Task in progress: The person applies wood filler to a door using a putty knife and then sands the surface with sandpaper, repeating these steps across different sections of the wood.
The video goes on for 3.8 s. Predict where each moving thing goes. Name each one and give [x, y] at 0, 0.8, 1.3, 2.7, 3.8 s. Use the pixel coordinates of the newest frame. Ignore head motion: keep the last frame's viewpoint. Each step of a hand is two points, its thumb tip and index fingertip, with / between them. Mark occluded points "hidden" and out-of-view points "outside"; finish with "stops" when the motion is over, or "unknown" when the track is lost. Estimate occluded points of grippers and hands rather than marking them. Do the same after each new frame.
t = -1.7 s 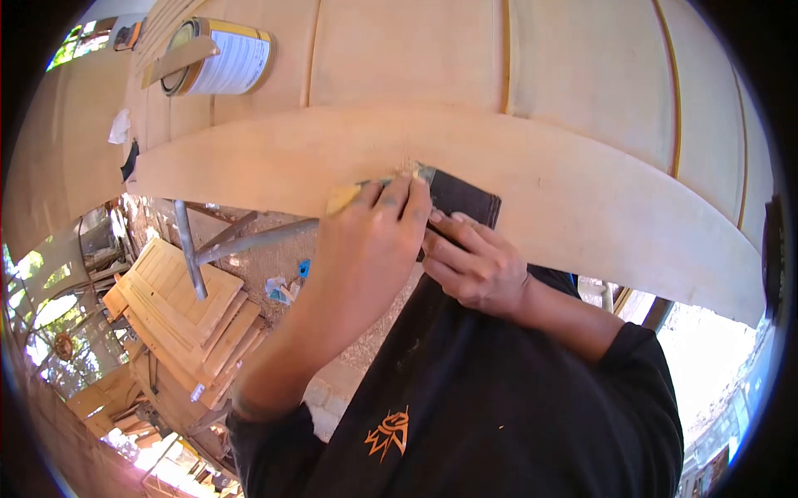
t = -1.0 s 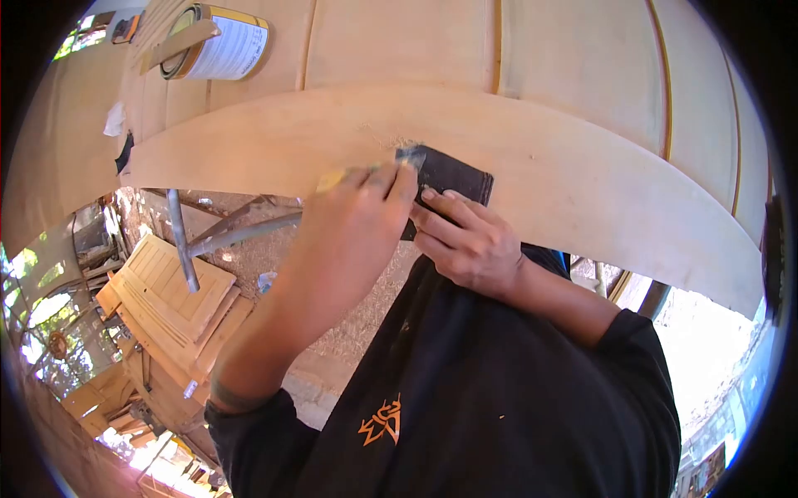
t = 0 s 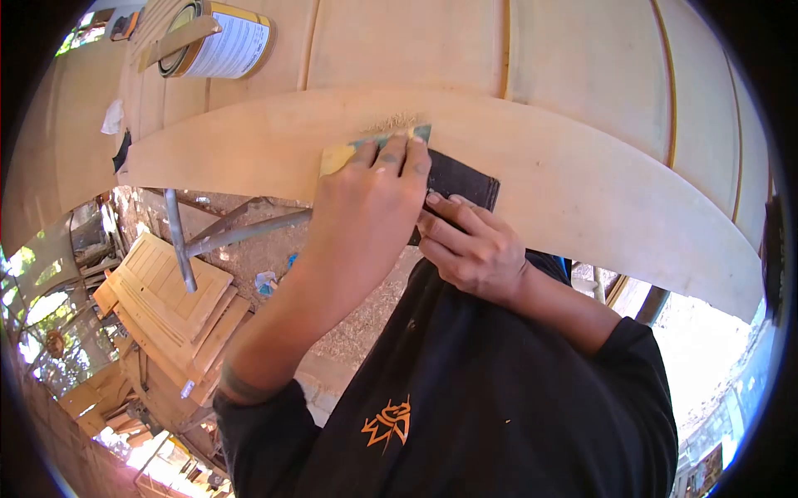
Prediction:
yellow-stained putty blade: [370, 159] [372, 172] [379, 170] [376, 173] [366, 178]
left hand: [390, 183]/[410, 139] [391, 206]/[408, 152] [391, 208]/[405, 155] [394, 200]/[402, 152] [364, 207]/[405, 158]

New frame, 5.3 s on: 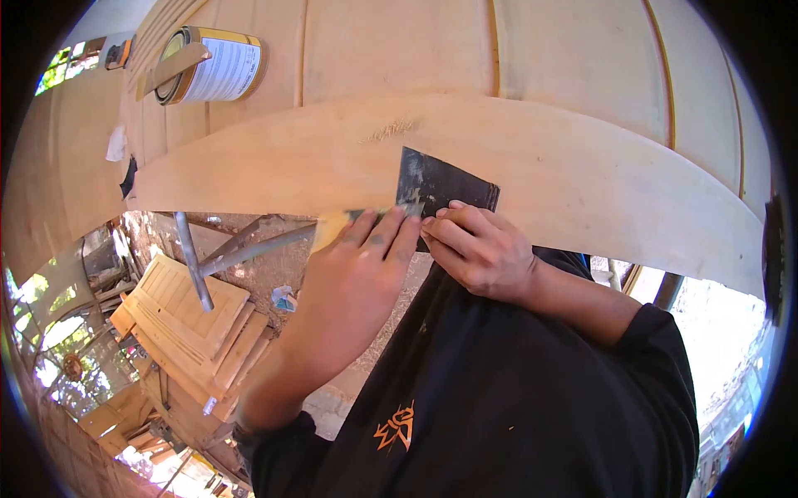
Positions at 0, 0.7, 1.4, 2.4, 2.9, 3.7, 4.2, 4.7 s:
black rectangular scraper plate: [443, 200] [443, 201] [443, 201] [447, 205] [445, 203] [445, 203] [443, 207] [453, 243]
yellow-stained putty blade: [359, 232] [360, 240] [371, 235] [371, 238] [365, 249] [371, 220] [358, 171] [319, 273]
left hand: [375, 261]/[411, 217] [372, 265]/[407, 220] [396, 260]/[409, 217] [374, 264]/[414, 216] [367, 275]/[401, 231] [397, 233]/[418, 197] [362, 198]/[398, 157] [324, 279]/[326, 232]
right hand: [443, 252]/[441, 241] [444, 250]/[435, 236] [445, 253]/[431, 235] [450, 258]/[444, 236] [456, 254]/[433, 234] [451, 256]/[440, 234] [448, 255]/[435, 236] [499, 250]/[466, 227]

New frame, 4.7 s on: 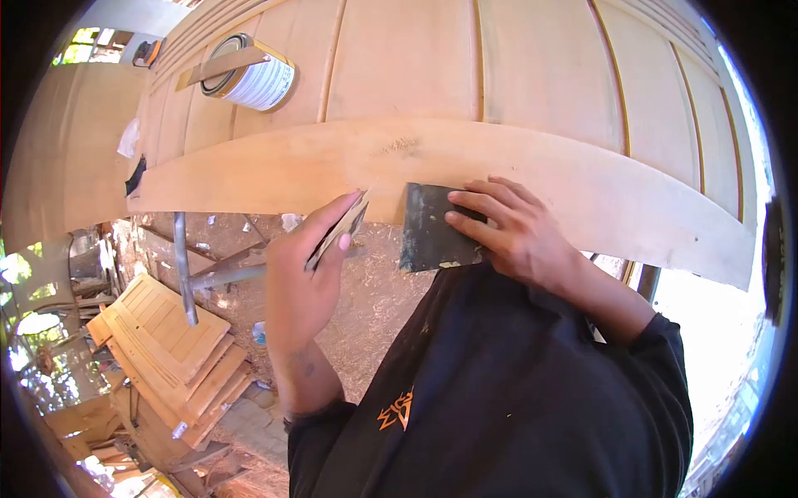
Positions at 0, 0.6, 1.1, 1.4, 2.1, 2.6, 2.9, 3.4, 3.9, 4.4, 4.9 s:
black rectangular scraper plate: [446, 227] [474, 159] [445, 201] [441, 201] [427, 186] stops
yellow-stained putty blade: [340, 229] [313, 267] [315, 266] [330, 257] [386, 202] [392, 180] [390, 189] [393, 185] [383, 181] [385, 162] [382, 157]
left hand: [344, 236]/[352, 195] [313, 278]/[306, 245] [314, 276]/[303, 241] [332, 266]/[323, 229] [400, 221]/[422, 185] [412, 203]/[425, 162] [412, 215]/[423, 176] [413, 206]/[427, 171] [409, 202]/[418, 166] [402, 178]/[423, 143] [403, 174]/[412, 143]
right hand: [485, 235]/[458, 211] [513, 201]/[472, 169] [472, 259]/[450, 213] [491, 243]/[467, 204] [448, 244]/[430, 214] [435, 246]/[430, 230] [433, 247]/[425, 228] [434, 246]/[425, 227] [430, 242]/[425, 226] stops

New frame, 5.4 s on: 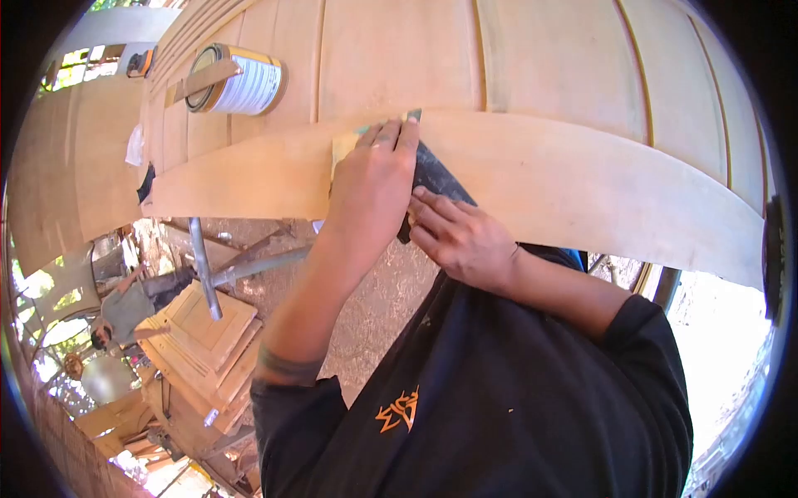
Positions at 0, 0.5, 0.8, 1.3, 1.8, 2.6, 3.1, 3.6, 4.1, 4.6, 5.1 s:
black rectangular scraper plate: [429, 186] [428, 191] [435, 201] [440, 204] [441, 204] [441, 204] [441, 204] [440, 204] [426, 216] [462, 212] [468, 221]
yellow-stained putty blade: [370, 148] [362, 187] [365, 199] [371, 182] [377, 172] [380, 174] [385, 169] [382, 170] [340, 161] [309, 240] [333, 294]
left hand: [395, 161]/[402, 120] [382, 205]/[395, 168] [381, 216]/[406, 178] [386, 202]/[412, 158] [389, 194]/[418, 147] [397, 199]/[408, 163] [400, 191]/[412, 153] [389, 195]/[414, 153] [362, 186]/[370, 131] [320, 250]/[318, 206] [337, 296]/[336, 265]
right hand: [428, 249]/[420, 230] [424, 240]/[407, 209] [426, 241]/[405, 206] [424, 245]/[411, 218] [425, 245]/[410, 218] [425, 243]/[413, 217] [425, 242]/[412, 218] [424, 242]/[412, 216] [426, 255]/[391, 221] [466, 236]/[414, 209] [477, 256]/[420, 236]

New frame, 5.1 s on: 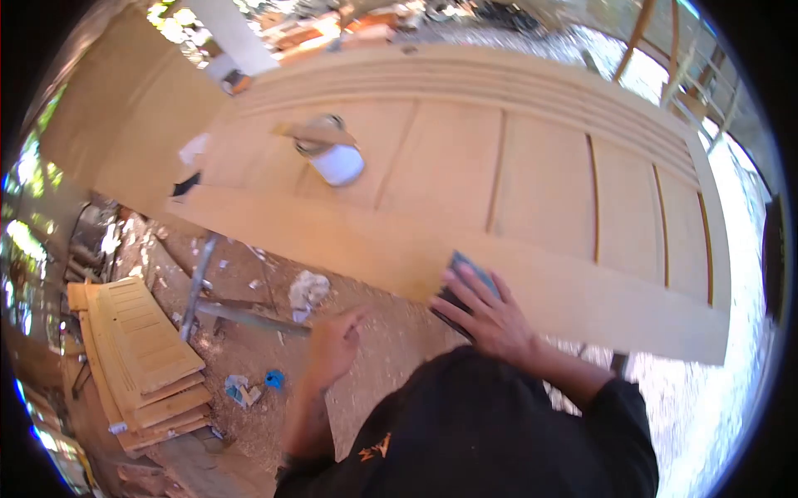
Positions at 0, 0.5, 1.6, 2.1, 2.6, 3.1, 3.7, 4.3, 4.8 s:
black rectangular scraper plate: [466, 295] [514, 278] [506, 283] [499, 276] [500, 271] [499, 273] [495, 269] [495, 257] [492, 268]
yellow-stained putty blade: [353, 326] [362, 376] [458, 290] [454, 268] [444, 302] [439, 298] [430, 290] [436, 297] [434, 299]
left hand: [355, 329]/[364, 305] [364, 381]/[369, 359] [456, 305]/[465, 273] [452, 284]/[469, 252] [465, 322]/[476, 293] [459, 315]/[469, 287] [429, 310]/[456, 277] [432, 317]/[463, 287] [434, 321]/[461, 293]
right hand: [465, 324]/[434, 296] [528, 265]/[513, 265] [506, 317]/[512, 277] [502, 298]/[512, 257] [505, 302]/[510, 264] [500, 301]/[505, 253] [511, 286]/[499, 253] [507, 297]/[510, 246] [508, 279]/[490, 236]

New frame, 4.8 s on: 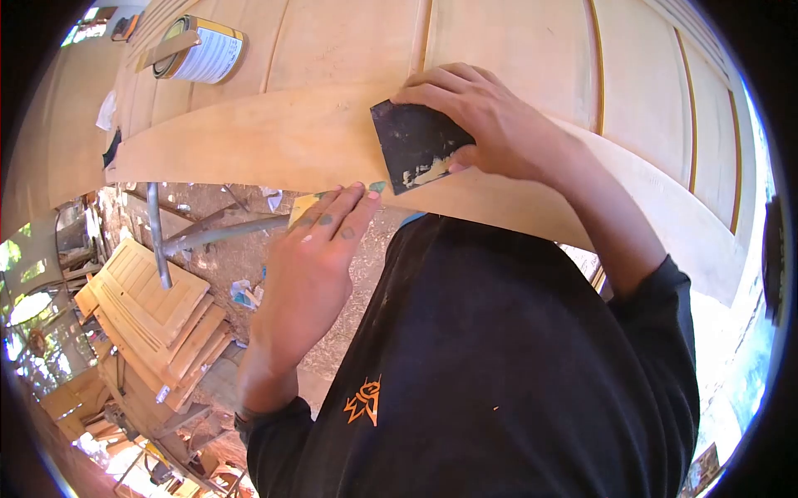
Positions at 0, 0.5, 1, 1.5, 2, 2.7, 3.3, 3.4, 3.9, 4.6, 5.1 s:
yellow-stained putty blade: [328, 212] [353, 219] [353, 217] [355, 213] [358, 212] [366, 208] [367, 206] [372, 197] [378, 191] [363, 207] [378, 189]
left hand: [336, 242]/[369, 195] [372, 245]/[401, 209] [366, 245]/[401, 205] [371, 234]/[408, 195] [374, 232]/[404, 192] [384, 229]/[407, 188] [370, 232]/[412, 189] [370, 230]/[416, 187] [376, 224]/[425, 184] [372, 233]/[413, 196] [390, 217]/[429, 182]
right hand: [454, 155]/[407, 95] [418, 129]/[416, 85] [415, 128]/[412, 81] [416, 124]/[419, 79] [412, 132]/[430, 87] [410, 128]/[423, 85] stops

